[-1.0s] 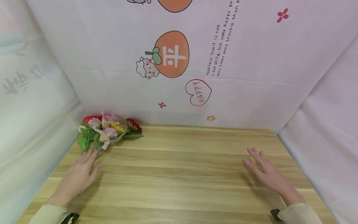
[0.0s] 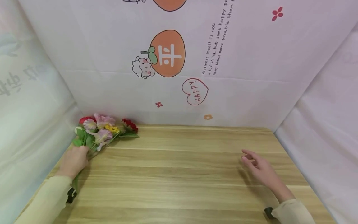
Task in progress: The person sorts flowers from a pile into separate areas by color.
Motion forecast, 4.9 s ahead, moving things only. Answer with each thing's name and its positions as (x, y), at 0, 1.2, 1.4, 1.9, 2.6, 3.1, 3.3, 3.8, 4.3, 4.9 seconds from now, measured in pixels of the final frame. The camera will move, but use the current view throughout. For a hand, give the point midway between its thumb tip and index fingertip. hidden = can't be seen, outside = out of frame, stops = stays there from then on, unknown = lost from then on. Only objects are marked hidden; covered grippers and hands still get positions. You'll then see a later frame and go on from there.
pale pink flower with thin stem: (102, 138) (100, 136) (101, 135) (94, 126) (108, 117) (128, 118) (134, 117) (154, 115) (160, 111) (163, 111)
left hand: (88, 157) (89, 153) (89, 151) (95, 145) (118, 140) (137, 142) (142, 141) (165, 139) (174, 136) (177, 135)
right hand: (246, 154) (242, 154) (243, 155) (243, 155) (237, 152) (223, 152) (216, 153) (183, 161) (175, 163) (178, 158)

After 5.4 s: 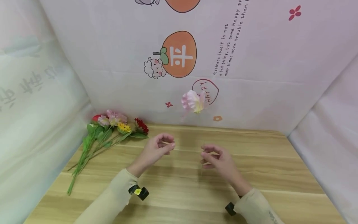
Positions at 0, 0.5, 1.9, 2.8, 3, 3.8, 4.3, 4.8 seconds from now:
pale pink flower with thin stem: (195, 104) (231, 103) (270, 132) (268, 133) (267, 133) (269, 133) stops
dark red flower with leaves: (135, 131) (135, 131) (135, 131) (135, 131) (135, 132) (135, 132) (135, 134) (128, 122)
left hand: (178, 143) (149, 148) (110, 156) (103, 157) (102, 157) (102, 157) (103, 158) (108, 150)
right hand: (205, 152) (239, 150) (283, 164) (284, 165) (286, 164) (288, 163) (288, 161) (272, 155)

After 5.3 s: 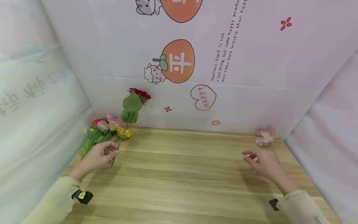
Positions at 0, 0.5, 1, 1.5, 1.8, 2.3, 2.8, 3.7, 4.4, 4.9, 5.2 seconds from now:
dark red flower with leaves: (130, 117) (141, 116) (157, 114) (188, 122) (198, 125) (200, 127) (205, 125) (227, 133) (234, 137) (235, 139) (234, 141)
left hand: (123, 151) (137, 151) (158, 153) (188, 163) (196, 166) (201, 170) (202, 174) (167, 158) (138, 153) (122, 152) (116, 153)
right hand: (246, 156) (234, 156) (220, 153) (201, 149) (199, 148) (200, 148) (205, 146) (230, 151) (239, 153) (240, 156) (240, 158)

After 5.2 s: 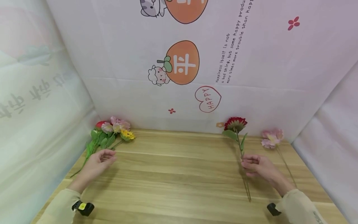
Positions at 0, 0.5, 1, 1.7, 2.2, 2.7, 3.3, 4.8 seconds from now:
left hand: (119, 156) (113, 158) (107, 160) (106, 160) (104, 156) (93, 159) (90, 164) unknown
right hand: (245, 161) (248, 164) (248, 164) (251, 163) (255, 164) (255, 164) (252, 166) (248, 166)

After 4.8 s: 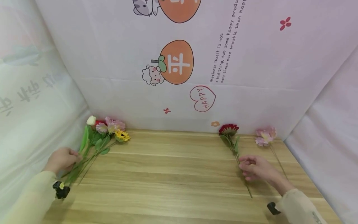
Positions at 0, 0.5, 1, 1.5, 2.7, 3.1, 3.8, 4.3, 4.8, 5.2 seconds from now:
white tulip with green leaves: hidden (95, 136) (121, 136) (146, 137) (187, 142) (192, 146) (195, 155) (198, 155) stops
right hand: (243, 164) (239, 162) (235, 162) (226, 163) (190, 175) (194, 179) (199, 181) (201, 179) (202, 180) (203, 177)

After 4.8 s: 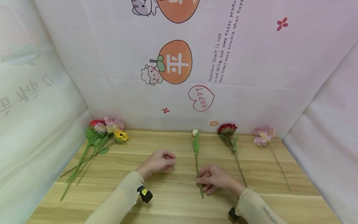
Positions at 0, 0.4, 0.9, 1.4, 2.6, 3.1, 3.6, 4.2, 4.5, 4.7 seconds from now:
left hand: (179, 160) (169, 160) (159, 161) (150, 159) (107, 151) (89, 155) (87, 159) (85, 162) stops

